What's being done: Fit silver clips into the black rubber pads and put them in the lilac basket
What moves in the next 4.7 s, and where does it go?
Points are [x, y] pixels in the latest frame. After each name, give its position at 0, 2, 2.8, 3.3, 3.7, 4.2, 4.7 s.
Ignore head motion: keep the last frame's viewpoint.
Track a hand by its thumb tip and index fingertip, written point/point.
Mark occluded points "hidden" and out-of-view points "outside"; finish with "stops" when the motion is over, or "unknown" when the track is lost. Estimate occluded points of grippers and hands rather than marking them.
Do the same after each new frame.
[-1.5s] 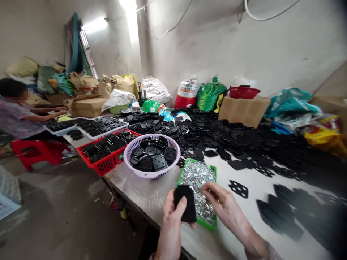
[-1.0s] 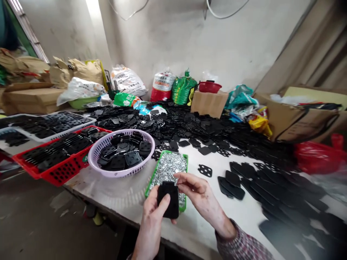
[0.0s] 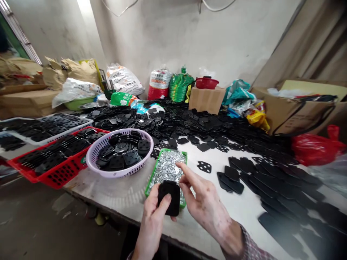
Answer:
black hinged pad assembly: [169, 198] [170, 198] [171, 200] [171, 201] [174, 201] stops
right hand: [185, 182]/[176, 163] [182, 183]/[178, 173] [183, 181]/[180, 180] [184, 182]/[181, 178] [183, 181]/[183, 180] [183, 182]/[183, 184] [182, 183]/[182, 186]

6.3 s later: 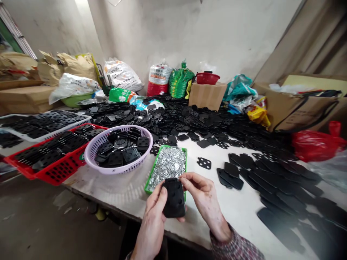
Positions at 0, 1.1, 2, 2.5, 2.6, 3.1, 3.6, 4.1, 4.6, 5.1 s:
black hinged pad assembly: [173, 198] [175, 199] [173, 201] [173, 204] [172, 203] [172, 201] [177, 207] [173, 206] [166, 211] [160, 196]
small silver clip: [180, 178] [180, 180] [180, 189] [178, 187] [180, 185] [181, 185] [181, 185] [182, 186] [185, 182] hidden
left hand: [166, 188]/[165, 179] [168, 192]/[168, 182] [170, 198]/[165, 186] [173, 195]/[164, 185] [169, 191]/[164, 183] [172, 193]/[170, 186] [162, 187]/[177, 188] [161, 191]/[176, 192] [157, 188]/[173, 187] [149, 183]/[161, 182]
right hand: [181, 177]/[179, 182] [184, 179]/[181, 184] [186, 187]/[182, 189] [181, 183]/[180, 196] [182, 183]/[176, 183] [184, 182]/[180, 187] [184, 182]/[179, 187] [183, 186]/[178, 191] [188, 178]/[186, 188] [211, 191]/[208, 197]

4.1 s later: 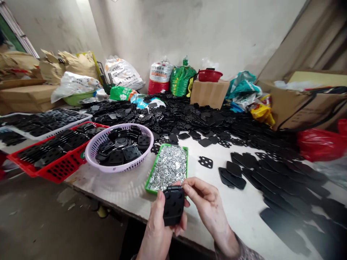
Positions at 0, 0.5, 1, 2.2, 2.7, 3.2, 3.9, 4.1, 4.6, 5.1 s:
black hinged pad assembly: [173, 205] [166, 210] [161, 195] [170, 202] [160, 201] [165, 200] [171, 198] [170, 196] [175, 203] [160, 196]
small silver clip: [183, 186] [186, 181] hidden [204, 186] hidden hidden hidden hidden hidden hidden
left hand: [161, 190]/[177, 191] [158, 187]/[174, 186] [149, 182]/[162, 181] [165, 194]/[161, 185] [158, 187]/[156, 192] unknown
right hand: [184, 185]/[178, 190] [189, 177]/[187, 187] [213, 190]/[209, 196] [175, 195]/[177, 207] [177, 179]/[174, 184] [177, 177]/[175, 169] [178, 182]/[178, 179] [178, 182]/[178, 181] [181, 186]/[173, 175] [182, 171]/[179, 174]

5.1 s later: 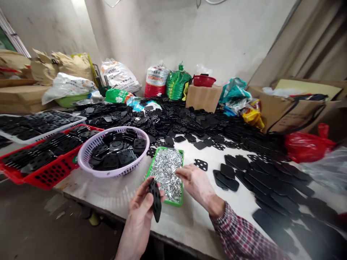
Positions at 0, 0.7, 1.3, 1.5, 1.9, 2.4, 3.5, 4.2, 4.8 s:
black hinged pad assembly: [155, 200] [151, 194] [158, 194] [159, 194] [161, 194] [159, 195] [123, 155] [98, 169] [104, 162]
left hand: [152, 192]/[152, 179] [161, 191]/[149, 177] [168, 190]/[155, 178] [169, 191]/[154, 179] [163, 191]/[153, 179] [157, 190]/[150, 180] [113, 183]/[107, 174] [89, 180]/[95, 176] [93, 182]/[99, 176]
right hand: [177, 174]/[174, 178] [169, 181]/[167, 184] [171, 183]/[170, 187] [173, 184]/[172, 188] [174, 183]/[172, 187] [171, 185]/[167, 187] [127, 147]/[127, 141] [100, 156]/[103, 153] [115, 142]/[117, 137]

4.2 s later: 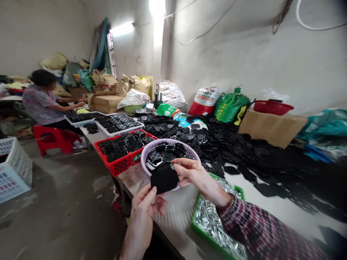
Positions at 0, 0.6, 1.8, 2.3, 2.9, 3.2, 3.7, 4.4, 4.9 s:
left hand: [159, 187]/[160, 185] [161, 191]/[161, 186] [161, 203]/[164, 200] [176, 214]/[177, 209] [237, 251]/[235, 250] [239, 256]/[236, 250] outside/[240, 255] [262, 250]/outside [248, 247]/[240, 234]
right hand: [172, 168]/[170, 165] [174, 155]/[174, 151] [168, 162]/[167, 162] [277, 196]/[266, 193] [276, 230]/[271, 216] [297, 231]/[289, 215] [332, 249]/[337, 258] outside [279, 234]/[274, 223]

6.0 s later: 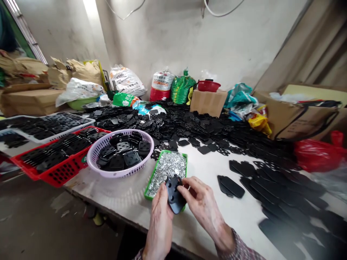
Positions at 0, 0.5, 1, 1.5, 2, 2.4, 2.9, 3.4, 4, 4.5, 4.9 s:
black perforated pad: [175, 191] [175, 196] [180, 201] [174, 198] [180, 202] [179, 203] [181, 204] [176, 205] [153, 195] [158, 196] [158, 197]
black solid ribbed pad: [176, 199] [176, 199] [181, 203] [176, 200] [181, 204] [180, 204] [182, 206] [177, 207] [154, 196] [158, 198] [158, 199]
small silver clip: hidden hidden hidden [202, 195] [194, 192] [192, 192] [193, 193] [188, 191] [197, 193] hidden hidden
left hand: [169, 191]/[166, 183] [171, 190]/[171, 183] [180, 195]/[181, 188] [175, 190]/[176, 187] [183, 196]/[182, 192] [182, 196]/[180, 191] [185, 198]/[182, 191] [177, 197]/[174, 188] [157, 189]/[156, 183] stops
right hand: [180, 183]/[178, 186] [182, 192]/[179, 186] [185, 188]/[184, 194] [208, 194]/[204, 195] [198, 187]/[195, 185] [194, 190]/[190, 182] [197, 190]/[189, 174] [193, 189]/[181, 172] [200, 191]/[191, 184] [178, 184]/[177, 189] [177, 181]/[178, 188]

